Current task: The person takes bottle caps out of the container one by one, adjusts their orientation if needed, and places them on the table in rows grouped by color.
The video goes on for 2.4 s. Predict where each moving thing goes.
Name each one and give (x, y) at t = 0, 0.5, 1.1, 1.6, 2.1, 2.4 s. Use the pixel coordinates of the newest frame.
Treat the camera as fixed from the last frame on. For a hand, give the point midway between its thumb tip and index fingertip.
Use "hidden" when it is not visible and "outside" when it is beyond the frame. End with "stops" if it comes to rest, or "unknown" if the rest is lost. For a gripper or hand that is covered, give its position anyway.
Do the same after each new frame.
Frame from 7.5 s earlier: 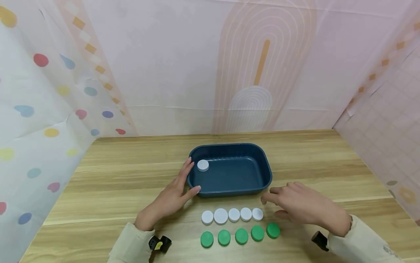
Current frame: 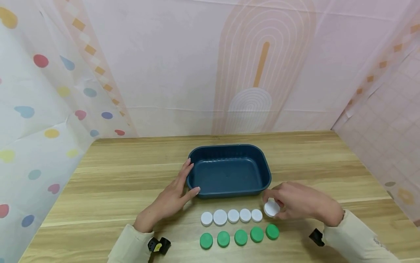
right hand: (259, 208) (258, 211) (256, 213) (258, 212) (266, 207) (272, 214)

